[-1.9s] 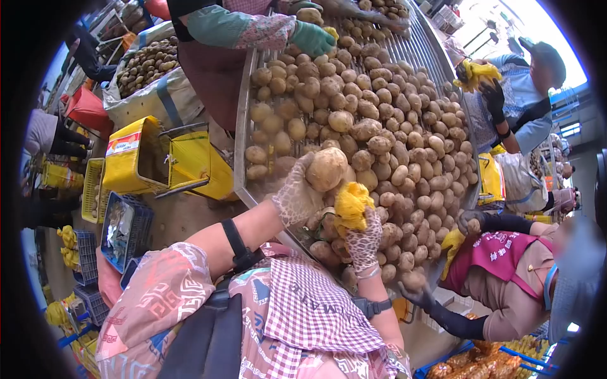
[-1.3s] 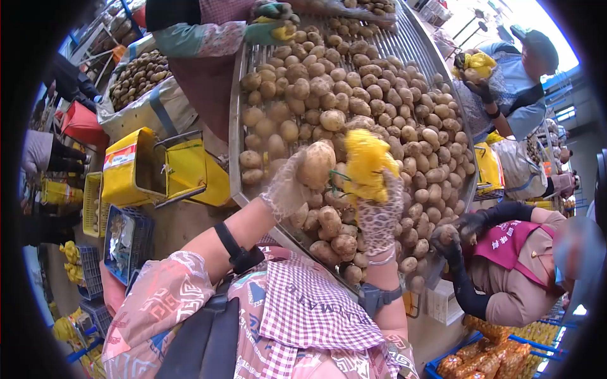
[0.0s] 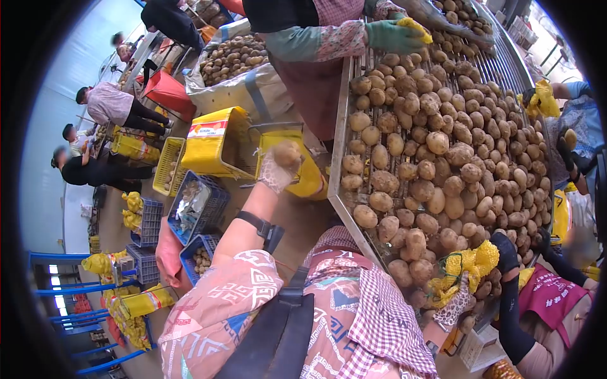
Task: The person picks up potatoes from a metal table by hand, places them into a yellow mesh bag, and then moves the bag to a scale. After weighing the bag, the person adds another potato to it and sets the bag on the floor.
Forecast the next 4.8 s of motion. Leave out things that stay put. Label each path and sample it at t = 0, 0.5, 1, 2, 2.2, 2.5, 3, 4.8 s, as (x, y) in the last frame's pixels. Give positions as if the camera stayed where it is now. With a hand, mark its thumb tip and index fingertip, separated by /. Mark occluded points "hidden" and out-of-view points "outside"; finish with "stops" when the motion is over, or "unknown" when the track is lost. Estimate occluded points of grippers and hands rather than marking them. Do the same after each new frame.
bunched yellow mesh bag: hidden (470, 280) (465, 270) (447, 236) (481, 246) (464, 247) (451, 242) (454, 219)
oblong pale potato: hidden hidden (436, 200) (440, 224) (441, 230) (435, 236) (430, 214) (411, 216)
left hand: (277, 142)/(287, 140) (278, 143)/(274, 148) (426, 204)/(445, 199) (439, 247)/(454, 218) (444, 239)/(452, 217) (431, 255)/(448, 226) (427, 239)/(442, 202) (421, 199)/(425, 199)

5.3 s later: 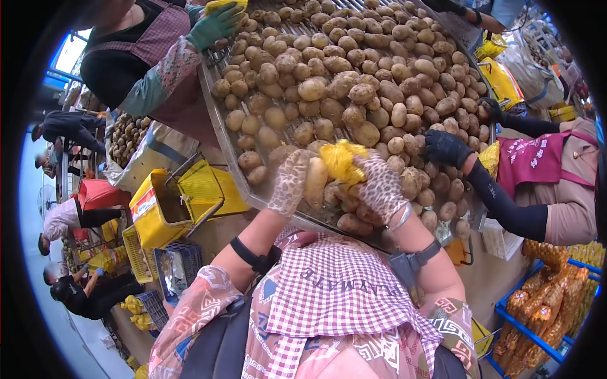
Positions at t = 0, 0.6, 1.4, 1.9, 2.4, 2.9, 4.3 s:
bunched yellow mesh bag: (342, 161) (354, 167) (329, 158) (402, 173) (429, 212) (434, 233) (346, 188)
oblong pale potato: (315, 180) (290, 156) (292, 156) (196, 193) hidden hidden hidden
large brown potato: hidden hidden hidden hidden (357, 135) (371, 136) (324, 170)
left hand: (308, 162)/(308, 156) (271, 146)/(297, 144) (274, 151)/(291, 143) (193, 181)/(188, 181) (357, 143)/(374, 132) (370, 139)/(379, 122) (310, 159)/(331, 161)
right hand: (356, 183)/(350, 155) (354, 178)/(356, 155) (327, 167)/(330, 149) (416, 178)/(412, 171) (435, 214)/(433, 205) (438, 232)/(441, 225) (366, 203)/(371, 175)

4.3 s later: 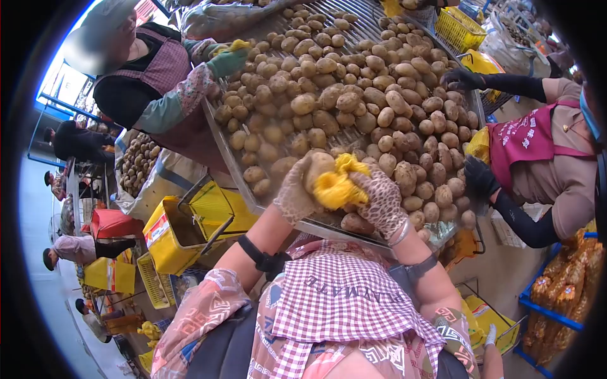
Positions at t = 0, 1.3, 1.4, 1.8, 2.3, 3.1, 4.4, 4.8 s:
bunched yellow mesh bag: (340, 184) (438, 274) (438, 271) (433, 271) (429, 272) (419, 268) (420, 276) (420, 277)
large brown potato: (319, 171) (307, 159) hidden hidden hidden hidden hidden hidden
left hand: (304, 162)/(324, 162) (308, 174)/(315, 149) (324, 176)/(329, 146) (337, 194)/(348, 149) (345, 187)/(347, 137) (403, 201)/(418, 178) (410, 151)/(418, 126) (355, 163)/(370, 142)
right hand: (361, 195)/(360, 168) (440, 273)/(441, 268) (440, 269)/(440, 264) (437, 271)/(438, 265) (435, 274)/(435, 269) (424, 270)/(424, 265) (422, 276)/(422, 271) (423, 275)/(424, 272)

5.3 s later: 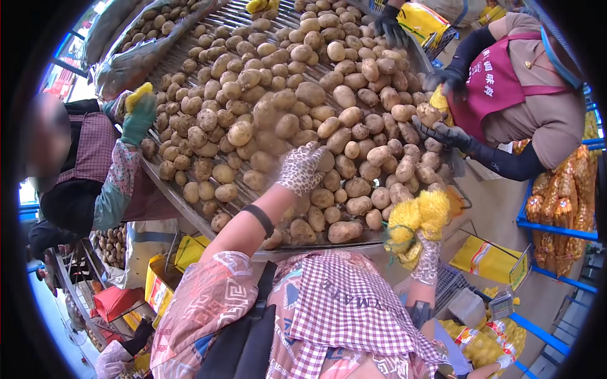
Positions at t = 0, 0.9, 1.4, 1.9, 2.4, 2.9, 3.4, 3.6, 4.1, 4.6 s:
bunched yellow mesh bag: (418, 223) (349, 162) (268, 185) (265, 195) (308, 190) (342, 192) (352, 193) (324, 159) (253, 177) (271, 170)
round brown potato: (322, 160) (286, 181) (256, 201) (221, 215) (195, 226) hidden hidden hidden hidden hidden
large pale potato: (240, 133) (240, 133) (240, 133) (240, 133) (240, 133) (240, 133) (251, 133) (263, 151) (248, 163) (251, 170)
left hand: (319, 169)/(322, 145) (279, 178)/(291, 170) (239, 178)/(270, 170) (238, 178)/(262, 171) (181, 226)/(194, 216) (184, 230)/(169, 228) (237, 131)/(242, 120) (240, 140)/(255, 132) (241, 169)/(244, 152) (252, 174)/(267, 167)
right hand: (427, 235)/(427, 228) (348, 180)/(358, 157) (279, 197)/(286, 172) (292, 198)/(278, 165) (321, 204)/(313, 183) (338, 203)/(347, 180) (348, 196)/(360, 179) (323, 175)/(334, 147) (274, 183)/(273, 152) (277, 186)/(279, 161)

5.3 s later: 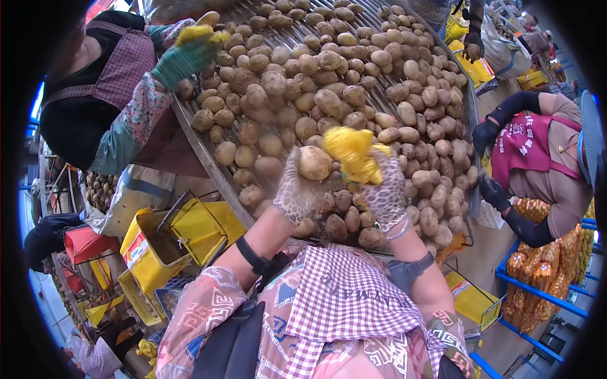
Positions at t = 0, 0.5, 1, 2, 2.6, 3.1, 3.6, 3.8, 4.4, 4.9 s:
bunched yellow mesh bag: (355, 155) (321, 174) (351, 158) (377, 201) (386, 208) (297, 196) (419, 208) (421, 214) (408, 228) (408, 230)
large pale potato: (314, 163) (305, 172) (296, 182) hidden hidden hidden hidden hidden hidden hidden
smooth oval potato: (268, 167) (268, 167) (268, 167) (268, 167) (290, 163) (227, 198) (190, 220) hidden hidden hidden
left hand: (295, 145)/(321, 143) (289, 150)/(318, 153) (277, 161)/(302, 159) (196, 208)/(184, 201) (294, 166)/(289, 151) (293, 179)/(314, 165) (185, 212)/(180, 211) (248, 190)/(236, 172) (352, 186)/(356, 157) (361, 173)/(356, 158)
right hand: (356, 178)/(363, 152) (347, 180)/(353, 156) (344, 174)/(352, 154) (380, 197)/(382, 191) (392, 206)/(392, 201) (325, 207)/(323, 180) (424, 207)/(423, 201) (425, 215)/(424, 209) (413, 229)/(416, 224) (413, 227)/(412, 222)

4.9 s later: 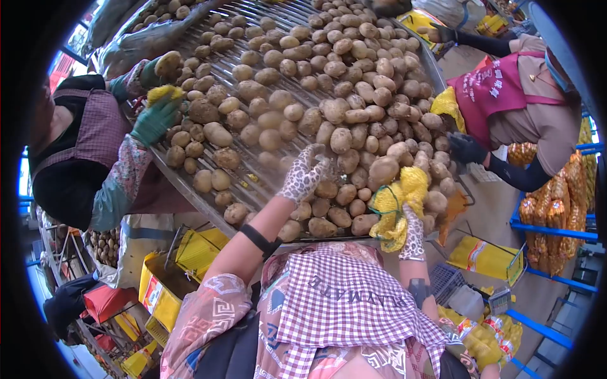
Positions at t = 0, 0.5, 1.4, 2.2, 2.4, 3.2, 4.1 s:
bunched yellow mesh bag: (398, 207) (426, 230) (385, 176) (351, 185) (398, 162) (342, 187) (355, 172)
large oval potato: hidden (382, 197) (363, 177) (352, 179) (349, 180) hidden (324, 186)
left hand: (329, 162)/(322, 150) (390, 187)/(390, 165) (366, 154)/(382, 152) (359, 191)/(356, 158) (354, 194)/(348, 159) (334, 183)/(345, 162) (308, 171)/(329, 160)
right hand: (401, 202)/(401, 197) (434, 229)/(426, 219) (402, 186)/(412, 166) (385, 196)/(373, 167) (401, 181)/(400, 153) (375, 190)/(373, 164) (366, 185)/(366, 165)

